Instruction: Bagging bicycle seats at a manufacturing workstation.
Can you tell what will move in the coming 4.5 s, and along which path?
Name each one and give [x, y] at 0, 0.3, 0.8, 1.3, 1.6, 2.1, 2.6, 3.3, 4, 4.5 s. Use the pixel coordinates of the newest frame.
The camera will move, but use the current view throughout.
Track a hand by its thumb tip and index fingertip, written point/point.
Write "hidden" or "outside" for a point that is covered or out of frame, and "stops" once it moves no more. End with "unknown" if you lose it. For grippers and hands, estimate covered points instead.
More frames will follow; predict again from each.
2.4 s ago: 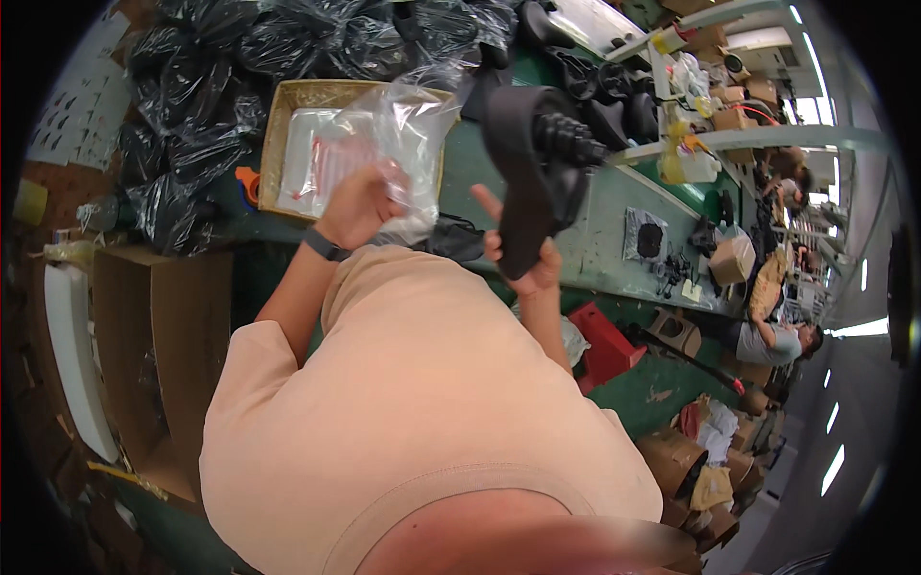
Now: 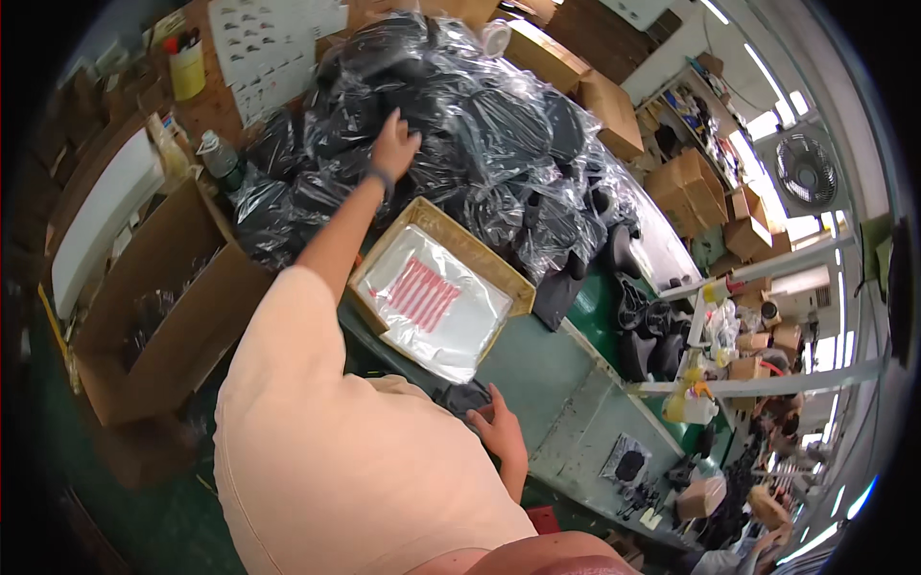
black bicycle seat: [400, 109] [435, 101] [435, 101] hidden hidden hidden hidden hidden hidden hidden
clear plastic bag: [400, 103] [434, 99] [434, 99] hidden hidden hidden hidden hidden hidden hidden
dark cloth: [466, 401] [472, 406] [486, 415] [476, 403] stops
black bicycle seat: [638, 355] [638, 355] [638, 355] [638, 355] [627, 358] [608, 364] [586, 370] [559, 387] stops
black bicycle seat: hidden hidden hidden [692, 375] [692, 375] [691, 367] [618, 437] [586, 422] stops
left hand: [421, 141]/[400, 114] [462, 384]/[474, 376] [486, 425]/[500, 418] [578, 421]/[579, 412] [622, 360]/[608, 361] [618, 338]/[609, 340] [558, 364]/[547, 368] [546, 447]/[541, 440] [743, 405]/[758, 373] [772, 378]/[773, 357]
right hand: [472, 415]/[494, 387] [469, 442]/[490, 420] [507, 442]/[525, 426] [587, 437]/[597, 432] [651, 398]/[644, 397] [675, 372]/[666, 380] [605, 451]/[602, 452] [575, 479]/[582, 473] [647, 470]/[651, 473] [673, 459]/[679, 479]

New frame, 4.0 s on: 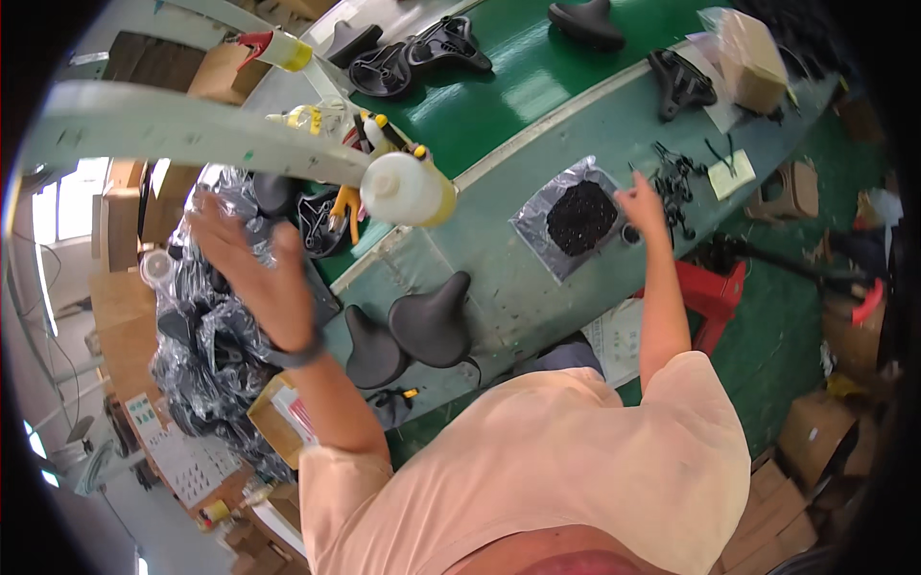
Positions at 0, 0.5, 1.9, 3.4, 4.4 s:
black bicycle seat: [681, 82] [673, 63] outside hidden hidden
black bicycle seat: [353, 42] [353, 42] [378, 47] [355, 411] [367, 441]
left hand: [293, 216]/[206, 199] [192, 146]/[161, 170] [202, 147]/[169, 178] [360, 399]/[365, 384] [344, 381]/[349, 381]
right hand: [617, 193]/[637, 174] [661, 88]/[703, 93] [410, 58]/[401, 40] [369, 430]/[367, 392] [394, 452]/[393, 453]

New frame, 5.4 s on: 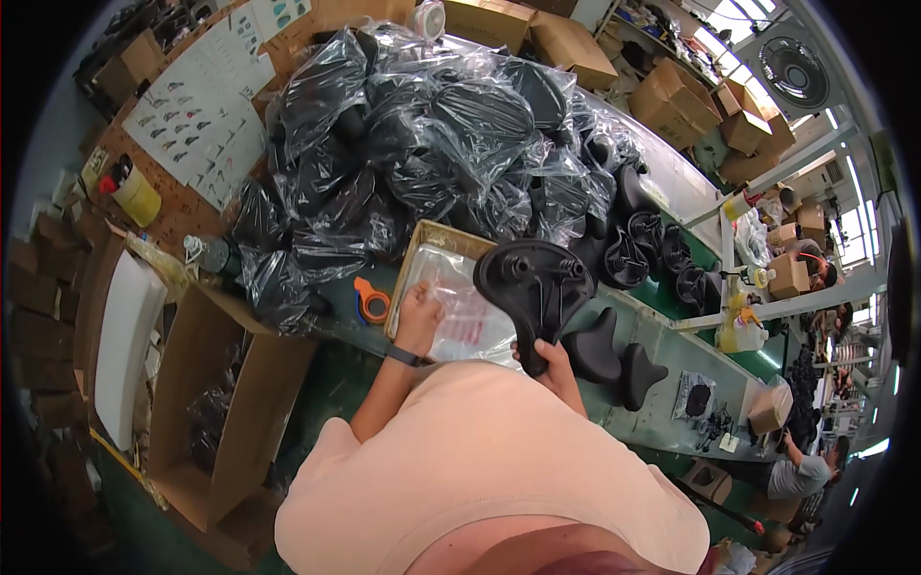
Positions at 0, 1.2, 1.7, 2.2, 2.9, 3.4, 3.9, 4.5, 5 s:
black bicycle seat: [594, 349] [594, 349] [594, 349] [594, 349] [591, 355] [578, 359] [566, 367] [581, 352] [501, 282]
black bicycle seat: [534, 287] [511, 306] [524, 268] [529, 117] [483, 129] hidden hidden hidden hidden
clear plastic bag: [463, 305] [495, 289] [525, 257] [521, 118] [483, 129] hidden hidden hidden hidden
left hand: [435, 291]/[437, 285] [538, 329]/[551, 308] [570, 315]/[585, 312] [516, 189]/[528, 156] [440, 145]/[441, 151] [509, 331]/[502, 332] [530, 350]/[525, 349] [504, 323]/[503, 329] [473, 322]/[479, 324]
right hand: [536, 343]/[524, 326] [515, 358]/[525, 315] [516, 337]/[541, 301] [532, 244]/[556, 202] [597, 320]/[619, 326] [581, 383]/[602, 375] [572, 375]/[554, 381] [566, 383]/[559, 379] [515, 313]/[499, 317]

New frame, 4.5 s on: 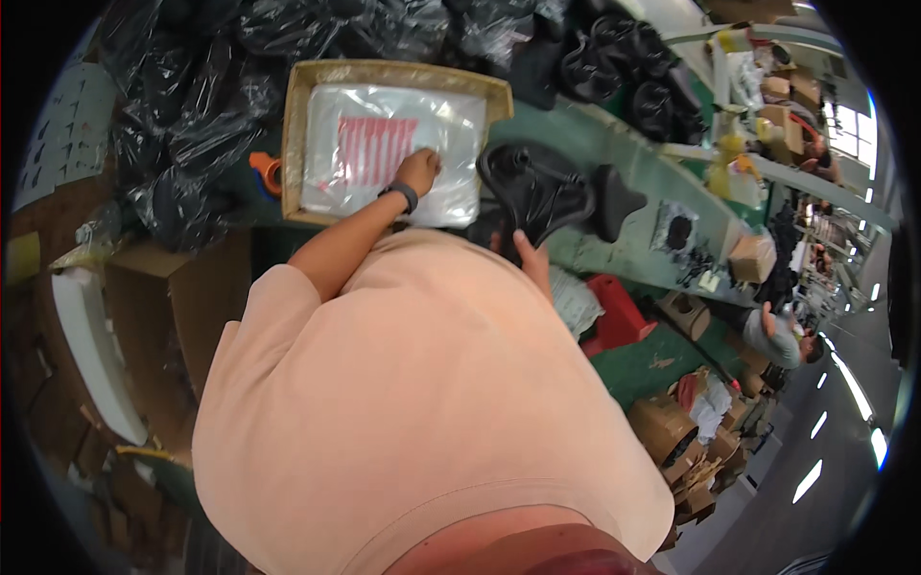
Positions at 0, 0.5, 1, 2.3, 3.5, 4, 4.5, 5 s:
black bicycle seat: [535, 190] [410, 119] [479, 120] [519, 136] outside [616, 45] outside outside
clear plastic bag: [396, 151] [360, 159] [363, 138] [481, 96] [593, 5] [629, 50] outside outside
left hand: [436, 157]/[437, 163] [386, 173]/[395, 174] [322, 140]/[322, 155] [487, 187]/[492, 157] outside outside unknown
right hand: [519, 230]/[511, 223] [436, 155]/[415, 162] [479, 203]/[471, 166] [498, 197]/[502, 175] [572, 52]/[578, 41] [595, 88]/[620, 87] [543, 18]/outside [618, 136]/[646, 147]

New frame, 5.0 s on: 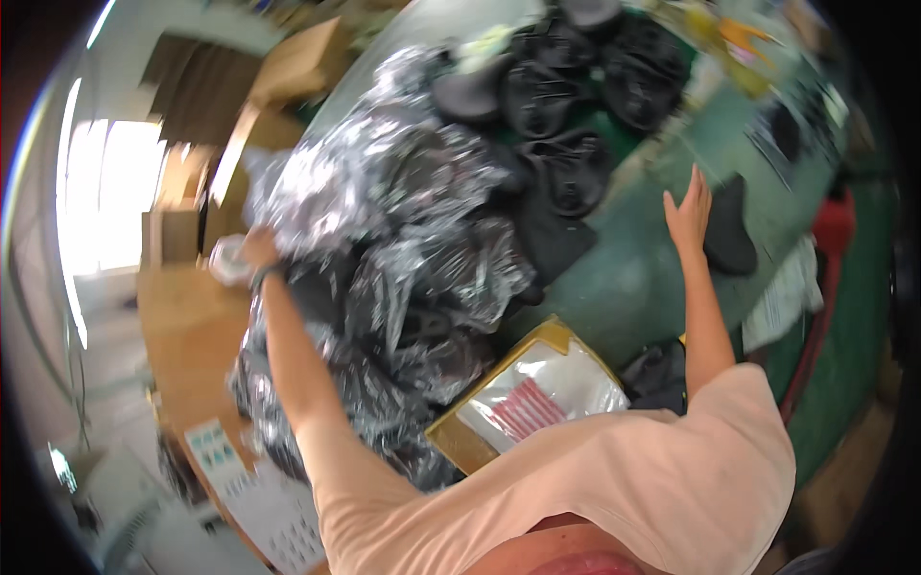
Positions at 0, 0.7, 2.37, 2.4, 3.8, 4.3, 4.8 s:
black bicycle seat: [730, 227] [702, 262] [569, 475] [564, 466] [326, 209] [421, 221] hidden
clear plastic bag: [309, 194] [504, 396] [521, 515] [514, 520] [316, 201] [419, 218] hidden
left hand: [271, 231]/[271, 228] [509, 449]/[496, 441] [489, 506]/[496, 496] [488, 509]/[494, 499] [520, 493]/[515, 485] [550, 482]/[548, 471] [619, 436]/[625, 417]
right hand: [668, 191]/[695, 164] [683, 233]/[706, 192] [615, 524]/[606, 480] [611, 511]/[608, 469] [381, 237]/[382, 186] [583, 417]/[578, 402] [686, 346]/[711, 325]

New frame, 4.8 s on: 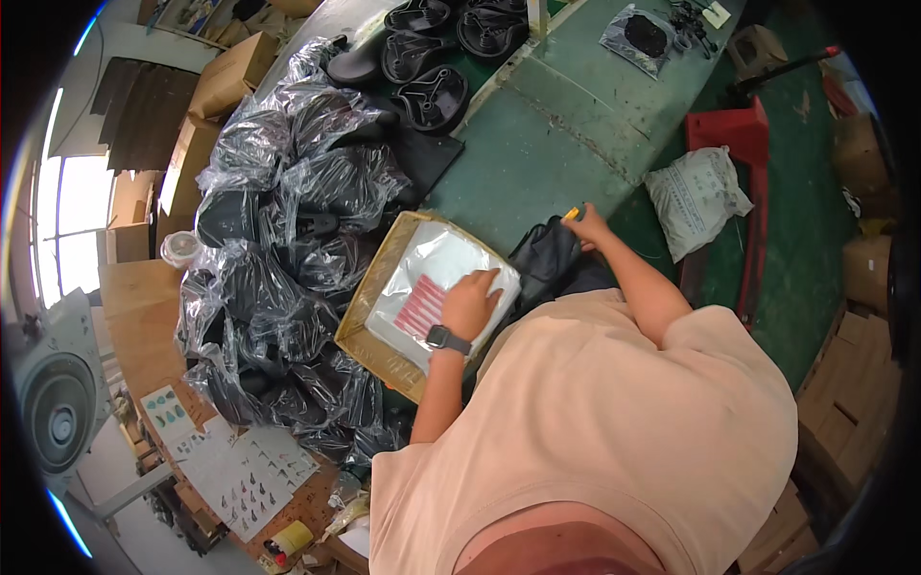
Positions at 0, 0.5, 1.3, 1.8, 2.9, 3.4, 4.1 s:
dark cloth: [547, 256] [541, 235] [539, 226] hidden hidden hidden hidden
black bicycle seat: hidden outside outside outside [514, 35] outside outside
black bicycle seat: [491, 32] [491, 32] [495, 27] [591, 116] [597, 97] [597, 97] hidden
black bicycle seat: [432, 98] [432, 98] [432, 98] [444, 82] [520, 103] [520, 103] hidden
black bicycle seat: [412, 55] [412, 55] [412, 55] [412, 55] [414, 53] [466, 94] [461, 107]
black bicycle seat: [419, 14] [419, 14] [419, 14] [419, 14] [419, 14] [419, 14] [486, 79]
left hand: [502, 291]/[501, 271] [580, 261]/[574, 244] [494, 139]/[479, 136] [449, 97]/[448, 100] [415, 81]/[409, 71] [496, 123]/[460, 117] [370, 78]/[339, 97]
right hand: [569, 222]/[593, 202] [532, 238]/[522, 222] [494, 45]/[493, 15] [614, 137]/[601, 132] [539, 105]/[539, 95] [455, 22]/[448, 0] [504, 74]/[479, 56]

